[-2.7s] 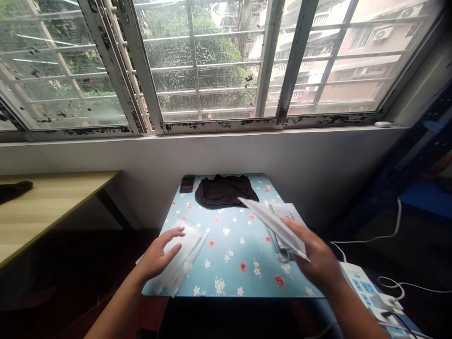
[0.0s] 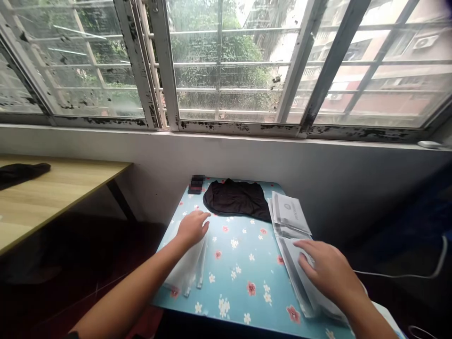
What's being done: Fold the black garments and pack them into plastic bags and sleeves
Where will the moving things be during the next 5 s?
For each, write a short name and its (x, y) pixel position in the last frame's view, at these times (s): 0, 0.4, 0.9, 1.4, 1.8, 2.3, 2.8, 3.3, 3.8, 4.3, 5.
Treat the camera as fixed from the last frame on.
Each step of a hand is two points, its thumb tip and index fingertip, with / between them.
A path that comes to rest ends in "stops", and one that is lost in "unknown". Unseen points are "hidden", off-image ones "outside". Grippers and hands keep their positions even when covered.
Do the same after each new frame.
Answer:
black fabric balaclava: (237, 199) (237, 198) (237, 200) (234, 263) (233, 262) (235, 281) (233, 282) (231, 278) (234, 282) (247, 288) (230, 278)
left hand: (207, 222)/(211, 217) (213, 211)/(216, 203) (203, 197)/(206, 198) (189, 246)/(191, 248) (202, 227)/(201, 224) (178, 272)/(185, 262) (181, 246)/(184, 241) (183, 252)/(191, 239) (196, 259)/(192, 262) (211, 276)/(216, 261) (213, 218)/(216, 224)
right hand: (303, 255)/(293, 246) (267, 217)/(267, 221) (279, 209)/(277, 209) (275, 279)/(279, 285) (263, 229)/(252, 222) (293, 303)/(291, 301) (279, 278)/(269, 263) (267, 278)/(259, 256) (271, 272)/(267, 263) (281, 290)/(279, 271) (203, 319)/(204, 265)

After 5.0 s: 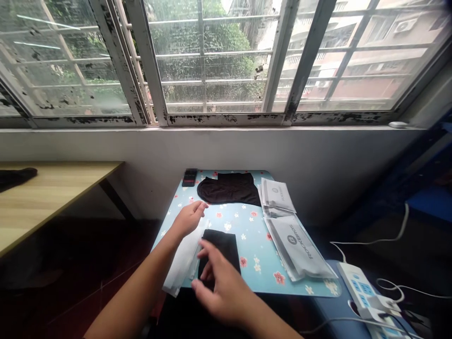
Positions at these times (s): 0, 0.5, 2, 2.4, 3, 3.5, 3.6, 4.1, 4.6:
black fabric balaclava: (221, 250) (222, 253) (229, 256) (228, 266) (223, 266) (227, 257) stops
frosted plastic zip bag: (179, 254) (179, 254) (180, 238) (208, 224) (218, 227) (216, 225) (217, 224) (218, 221) (219, 229)
left hand: (205, 204)/(208, 209) (210, 236)/(214, 229) (172, 257)/(176, 257) (201, 221)/(205, 220) (215, 233)/(220, 233) (219, 229)/(223, 231) (221, 232)/(223, 231) (214, 236)/(221, 235) (228, 230)/(234, 222)
right hand: (199, 284)/(198, 242) (207, 276)/(212, 266) (227, 235)/(228, 235) (229, 242)/(227, 236) (222, 239)/(220, 242) (224, 232)/(227, 223) (224, 233)/(228, 230) (239, 249)/(231, 239) (235, 281)/(218, 256)

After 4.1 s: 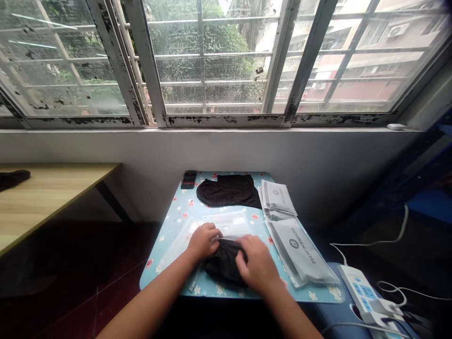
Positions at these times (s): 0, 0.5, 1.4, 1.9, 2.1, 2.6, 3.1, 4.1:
black fabric balaclava: (227, 262) (229, 262) (229, 239) (225, 239) (221, 236) (221, 237) (218, 247) (233, 267)
frosted plastic zip bag: (219, 227) (218, 234) (222, 232) (222, 235) (219, 233) (219, 233) (216, 243) (232, 264)
left hand: (214, 240)/(221, 239) (228, 234)/(235, 226) (225, 227)/(231, 223) (226, 242)/(230, 227) (224, 245)/(229, 226) (197, 259)/(206, 259) (209, 264)/(214, 268) (195, 249)/(195, 251)
right hand: (240, 254)/(232, 244) (236, 288)/(219, 261) (221, 251)/(217, 239) (213, 280)/(218, 253) (215, 270)/(217, 248) (233, 268)/(226, 266) (219, 269)/(214, 268) (261, 279)/(259, 259)

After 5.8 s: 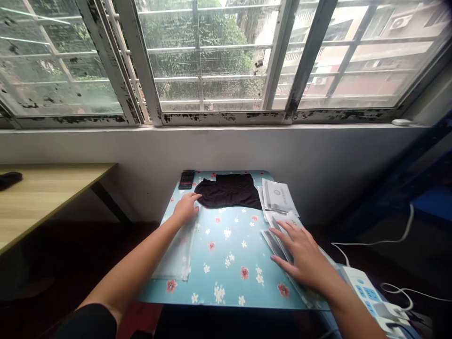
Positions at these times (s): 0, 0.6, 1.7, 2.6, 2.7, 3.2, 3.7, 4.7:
black fabric balaclava: (228, 191) (228, 192) (221, 236) (223, 244) (221, 243) (221, 254) (222, 256) (231, 253)
left hand: (197, 207)/(202, 196) (200, 202)/(203, 202) (175, 249)/(183, 248) (186, 213)/(187, 215) (184, 217)/(185, 218) (169, 236)/(172, 233) (184, 236)/(178, 243) (224, 260)/(222, 262)
right hand: (273, 254)/(268, 229) (273, 249)/(270, 235) (268, 273)/(271, 284) (252, 205)/(251, 208) (256, 210)/(253, 211) (268, 267)/(265, 266) (261, 286)/(261, 268) (256, 257)/(256, 268)

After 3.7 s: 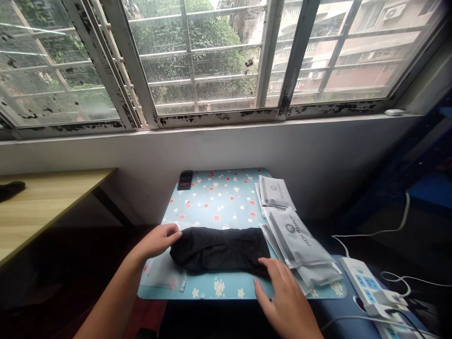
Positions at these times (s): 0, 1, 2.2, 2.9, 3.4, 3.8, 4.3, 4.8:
black fabric balaclava: (220, 250) (229, 248) (231, 251) (233, 251) (206, 251) (208, 255) (220, 258) (221, 261)
frosted plastic zip bag: (165, 263) (165, 263) (165, 263) (165, 263) (165, 263) (165, 263) (165, 263) (172, 247)
left hand: (183, 233)/(178, 241) (222, 255)/(220, 257) (220, 253)/(219, 232) (220, 254)/(218, 225) (187, 210)/(190, 210) (196, 243)/(200, 235) (204, 267)/(206, 260) (182, 259)/(187, 249)
right hand: (259, 278)/(258, 261) (253, 250)/(254, 262) (250, 246)/(246, 240) (255, 241)/(254, 239) (176, 293)/(170, 279) (197, 277)/(206, 278) (242, 279)/(239, 282) (241, 286)/(234, 284)

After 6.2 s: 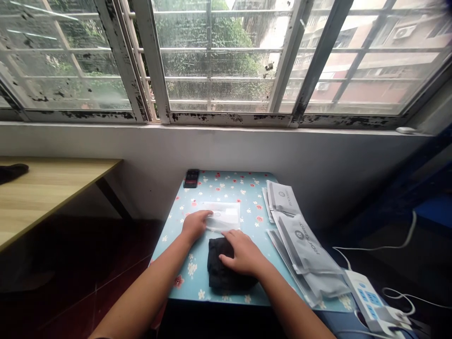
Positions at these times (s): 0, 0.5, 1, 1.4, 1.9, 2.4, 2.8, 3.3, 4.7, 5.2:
black fabric balaclava: (229, 265) (228, 282) (225, 265) (226, 261) (226, 261) (229, 260) (235, 262) (239, 273) (230, 252) (225, 244)
frosted plastic zip bag: (220, 218) (225, 224) (226, 227) (227, 224) (230, 223) (231, 223) (231, 225) (230, 235) (221, 240) (220, 238)
left hand: (203, 220)/(213, 213) (210, 229)/(220, 224) (219, 231)/(224, 229) (218, 234)/(224, 232) (218, 232)/(224, 231) (217, 233)/(224, 232) (220, 236)/(224, 235) (227, 253)/(225, 256) (225, 233)/(229, 220) (226, 239)/(229, 222)
right hand: (223, 257)/(221, 234) (219, 255)/(220, 254) (225, 235)/(224, 238) (227, 234)/(227, 235) (227, 235)/(229, 234) (237, 234)/(236, 229) (241, 233)/(243, 226) (230, 298)/(225, 269) (240, 286)/(228, 269) (222, 276)/(220, 250)

